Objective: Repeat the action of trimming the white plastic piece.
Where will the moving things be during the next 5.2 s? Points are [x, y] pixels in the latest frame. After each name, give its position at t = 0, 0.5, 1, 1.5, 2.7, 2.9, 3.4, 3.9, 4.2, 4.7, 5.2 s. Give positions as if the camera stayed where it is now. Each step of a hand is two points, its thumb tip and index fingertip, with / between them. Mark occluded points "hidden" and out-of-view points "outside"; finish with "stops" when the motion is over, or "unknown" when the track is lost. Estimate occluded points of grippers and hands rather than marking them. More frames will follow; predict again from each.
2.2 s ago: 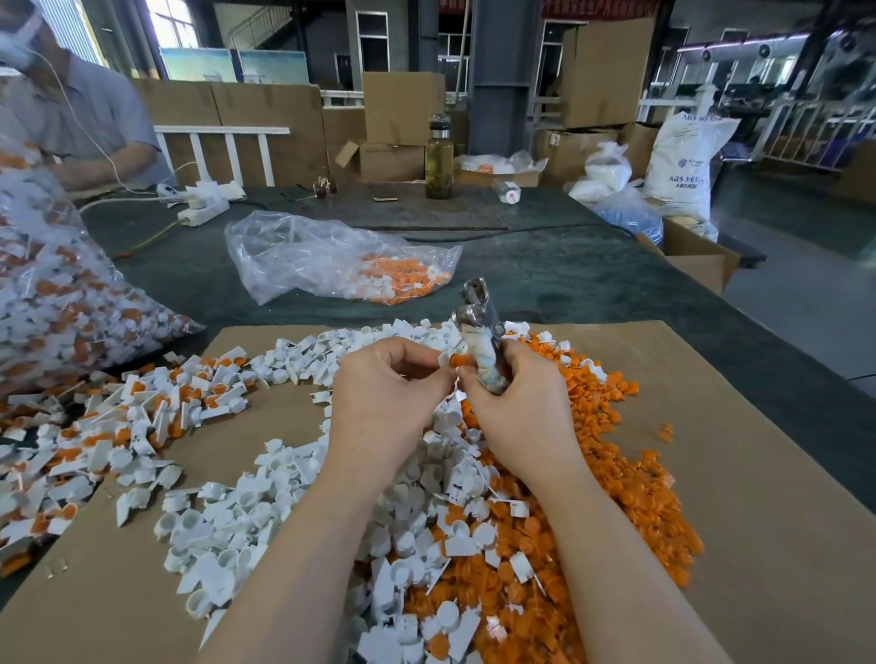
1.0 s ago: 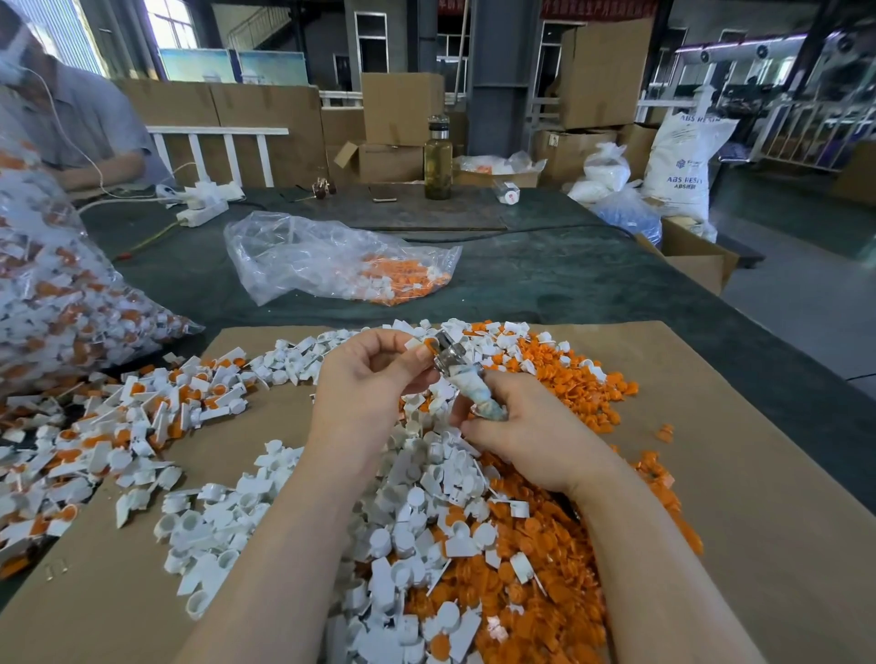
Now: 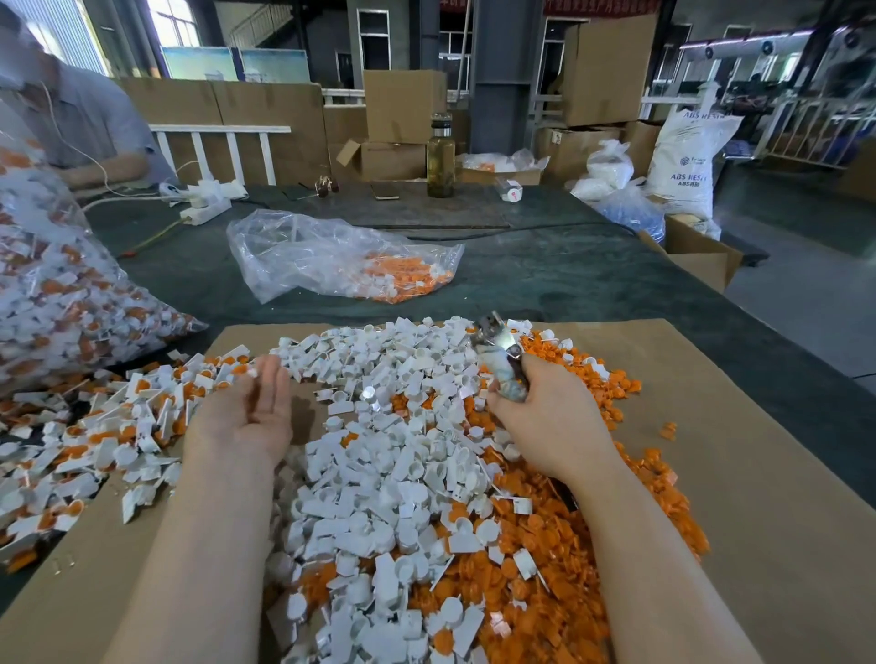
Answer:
metal pliers with taped red handles: [501, 356] [502, 363] [486, 388] [466, 393] [490, 337] [474, 348] [465, 351] [476, 340] [490, 333] stops
small white plastic piece: hidden hidden hidden [420, 393] [431, 366] [454, 371] [447, 356] [437, 353] [439, 362] [458, 370] [446, 361]
left hand: [251, 370]/[260, 364] [263, 333]/[274, 333] [439, 413]/[434, 396] [418, 396]/[432, 374] [438, 378]/[428, 360] [454, 379]/[444, 368] [450, 358]/[449, 361] [436, 344]/[431, 351] [441, 365]/[430, 360] [458, 372]/[461, 374] [455, 361]/[451, 360]
right hand: [491, 384]/[507, 397] [501, 388]/[521, 398] [488, 410]/[508, 409] [471, 415]/[487, 418] [468, 369]/[472, 355] [458, 378]/[455, 368] [447, 389]/[448, 373] [450, 375]/[461, 348] [459, 363]/[476, 346] [464, 367]/[480, 336] [463, 364]/[477, 335]

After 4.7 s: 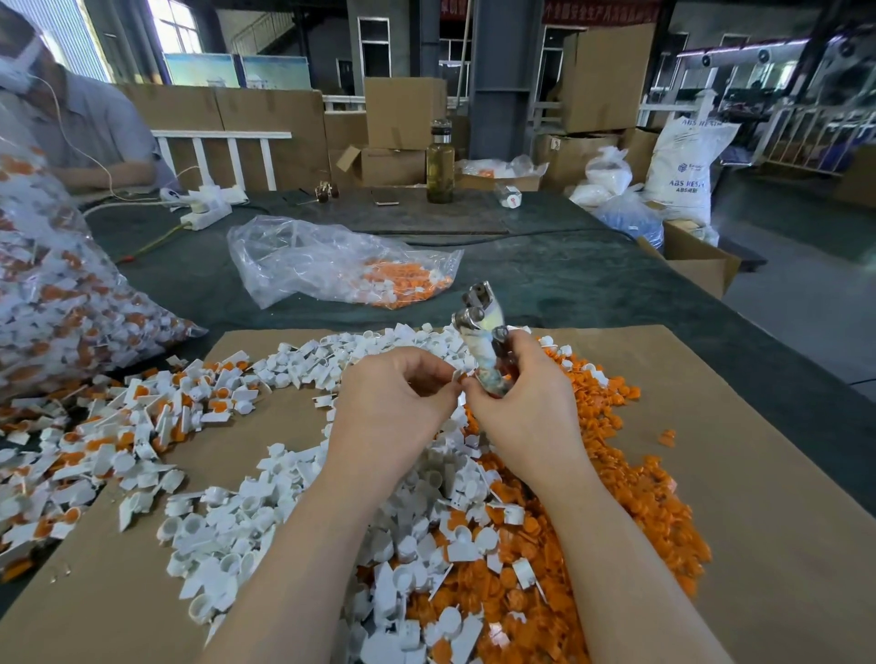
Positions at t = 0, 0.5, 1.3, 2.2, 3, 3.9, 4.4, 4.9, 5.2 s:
metal pliers with taped red handles: [485, 341] [485, 338] [476, 370] [463, 377] [469, 377] [495, 345] [509, 374] [484, 331] [503, 324]
small white plastic piece: [457, 376] [446, 367] [409, 347] [411, 344] hidden hidden hidden hidden hidden
small orange plastic cap: [464, 375] [462, 370] [424, 348] [427, 347] hidden hidden hidden hidden hidden
left hand: [457, 379]/[460, 381] [454, 368]/[451, 367] [418, 349]/[418, 347] [423, 350]/[423, 349] [236, 346]/[240, 347] [443, 406]/[412, 365] [443, 488]/[407, 387] [450, 459]/[425, 379] [483, 429]/[463, 392]
right hand: [463, 374]/[479, 343] [462, 371]/[476, 341] [463, 403]/[474, 398] [443, 396]/[472, 413] [448, 391]/[485, 401] [517, 391]/[529, 374] [530, 421]/[546, 422] [478, 388]/[479, 397] [468, 395]/[478, 388]

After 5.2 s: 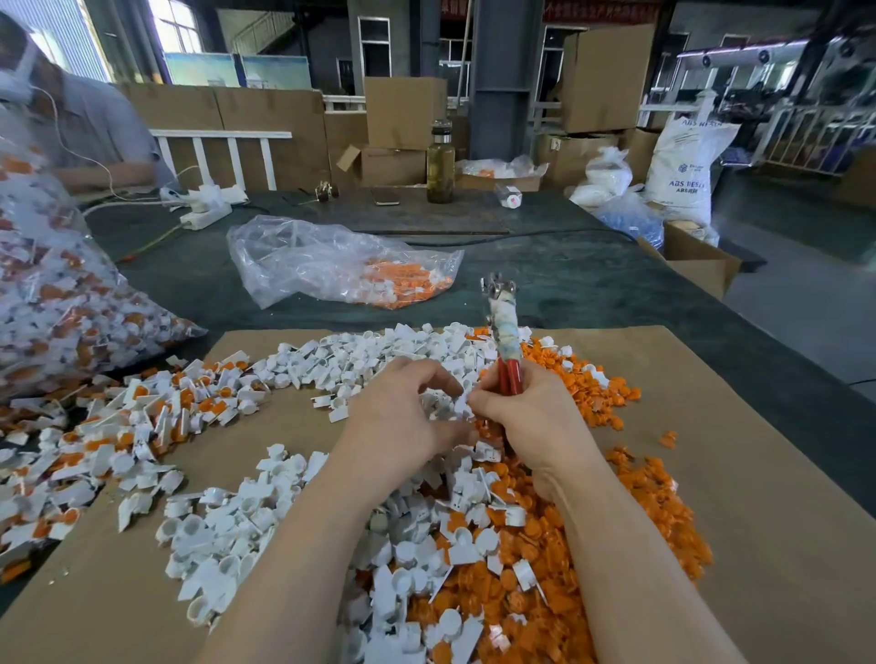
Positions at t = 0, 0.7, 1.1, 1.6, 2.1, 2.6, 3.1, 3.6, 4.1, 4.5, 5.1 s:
metal pliers with taped red handles: [504, 324] [532, 309] [512, 310] [521, 304] [518, 303] [521, 298] [525, 294] [498, 298] [493, 300] [487, 303] [475, 329]
small orange plastic cap: hidden [451, 370] [444, 370] [455, 376] [462, 375] [461, 372] [463, 363] [466, 367] [463, 367] [463, 367] [430, 343]
small white plastic piece: hidden hidden hidden hidden hidden [430, 360] [440, 361] [456, 364] [455, 365] [451, 365] [414, 341]
left hand: [484, 430]/[464, 393] [452, 381]/[453, 365] [454, 385]/[447, 367] [469, 406]/[440, 371] [438, 443]/[440, 406] [448, 375]/[445, 349] [453, 376]/[441, 362] [463, 362]/[465, 367] [461, 368]/[464, 375] [464, 364]/[456, 370] [425, 349]/[420, 350]
right hand: [469, 396]/[479, 389] [473, 379]/[487, 375] [460, 380]/[479, 376] [463, 372]/[488, 372] [474, 371]/[496, 371] [474, 366]/[498, 370] [472, 360]/[498, 353] [473, 362]/[491, 341] [466, 361]/[486, 345] [473, 363]/[479, 347] [463, 392]/[481, 394]

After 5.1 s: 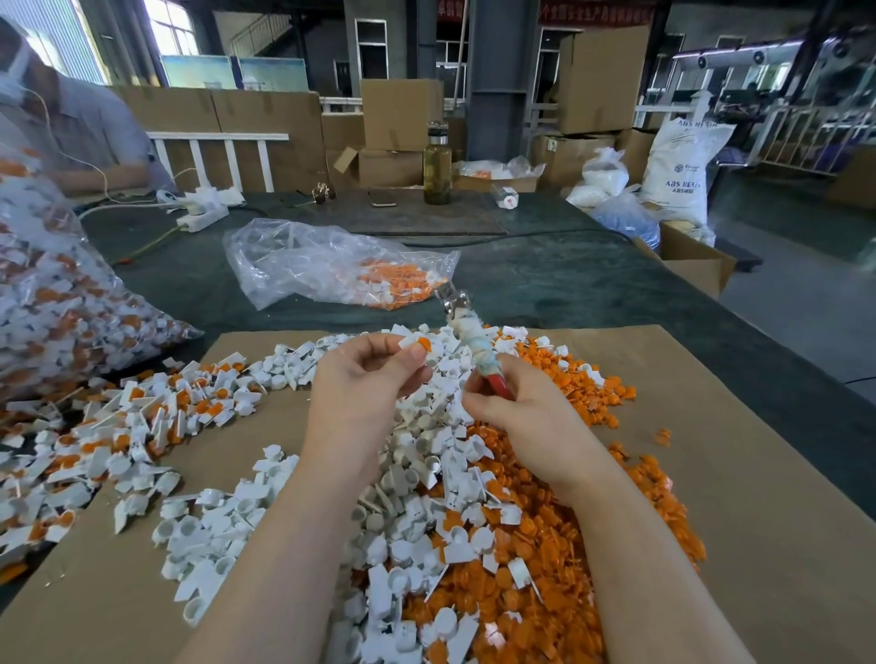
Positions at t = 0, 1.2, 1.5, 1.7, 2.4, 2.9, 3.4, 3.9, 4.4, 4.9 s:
metal pliers with taped red handles: [469, 330] [444, 357] [440, 364] [437, 366] [511, 339] [471, 377] [465, 383] [496, 316] [492, 313] [492, 307]
small orange plastic cap: [424, 344] [403, 332] [401, 331] [395, 333] hidden hidden hidden hidden hidden hidden
small white plastic piece: [409, 342] [387, 333] [384, 332] [380, 333] [228, 379] hidden hidden hidden hidden hidden
small white plastic piece: hidden hidden hidden hidden hidden hidden [427, 420] [428, 381] [406, 367] [423, 360]
small orange plastic cap: hidden hidden hidden hidden hidden hidden hidden [468, 377] [462, 367] [459, 361]
left hand: [420, 349]/[415, 350] [398, 339]/[398, 339] [396, 339]/[395, 339] [393, 340]/[394, 340] [228, 388]/[228, 383] [306, 352]/[303, 347] [434, 422]/[438, 404] [430, 374]/[438, 358] [426, 372]/[422, 354] [442, 363]/[430, 360]
right hand: [458, 393]/[476, 395] [440, 413]/[452, 402] [438, 419]/[452, 416] [448, 420]/[446, 426] [516, 376]/[520, 401] [483, 406]/[503, 424] [478, 410]/[496, 424] [477, 365]/[476, 373] [472, 358]/[471, 378] [467, 353]/[469, 364]

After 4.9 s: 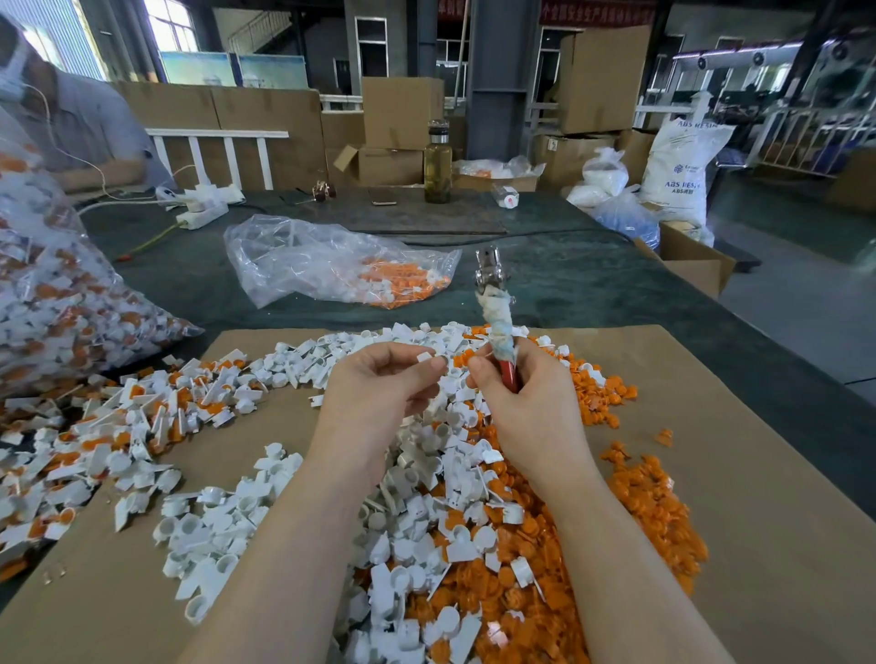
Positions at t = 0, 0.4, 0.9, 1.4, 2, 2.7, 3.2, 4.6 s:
metal pliers with taped red handles: [495, 307] [488, 308] [483, 312] [475, 314] [484, 322] [451, 366] [459, 355] [482, 388]
small white plastic piece: [426, 359] [445, 357] [449, 355] [449, 356] [424, 345] [396, 333] [339, 342] hidden
small orange plastic cap: [461, 360] [462, 356] [464, 355] [463, 356] [439, 346] [410, 331] [343, 333] hidden
left hand: [445, 362]/[433, 359] [457, 370]/[446, 369] [462, 371]/[451, 368] [460, 367]/[457, 365] [430, 349]/[426, 352] [405, 338]/[404, 339] [347, 344]/[351, 343] [385, 399]/[394, 381]
right hand: [470, 353]/[472, 363] [466, 353]/[481, 359] [464, 357]/[479, 361] [462, 359]/[472, 356] [470, 392]/[466, 385] [461, 426]/[451, 431] [464, 400]/[467, 411] [491, 418]/[501, 413]

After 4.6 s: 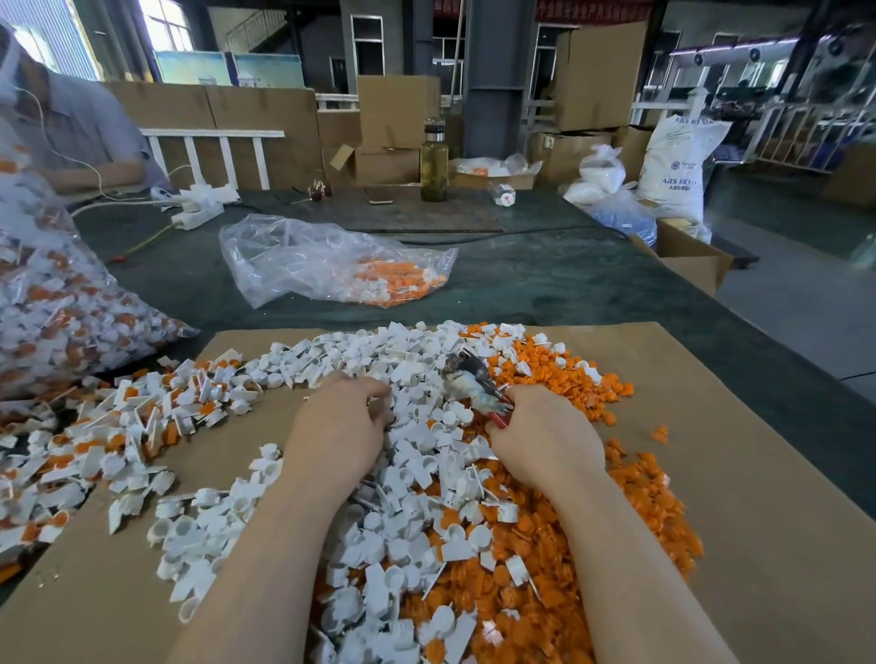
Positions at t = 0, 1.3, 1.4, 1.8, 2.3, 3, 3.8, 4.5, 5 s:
metal pliers with taped red handles: [478, 386] [489, 313] [486, 310] [483, 314] [484, 308] [477, 313] [465, 318] [466, 338] [467, 319]
small white plastic piece: hidden [435, 375] [443, 376] [433, 373] [422, 356] [445, 353] [443, 355] [411, 338] [443, 358]
small orange plastic cap: hidden hidden hidden [455, 375] [454, 362] [457, 354] [460, 360] [425, 340] [455, 359]
left hand: [380, 399]/[389, 380] [435, 372]/[433, 376] [440, 373]/[438, 376] [436, 369]/[436, 372] [434, 364]/[427, 360] [450, 365]/[450, 361] [452, 350]/[444, 361] [415, 340]/[413, 345] [442, 354]/[441, 363]
right hand: [487, 417]/[496, 411] [468, 366]/[464, 354] [461, 370]/[464, 355] [461, 365]/[462, 355] [461, 359]/[466, 367] [459, 353]/[474, 359] [461, 371]/[461, 378] [452, 394]/[457, 395] [450, 365]/[458, 357]

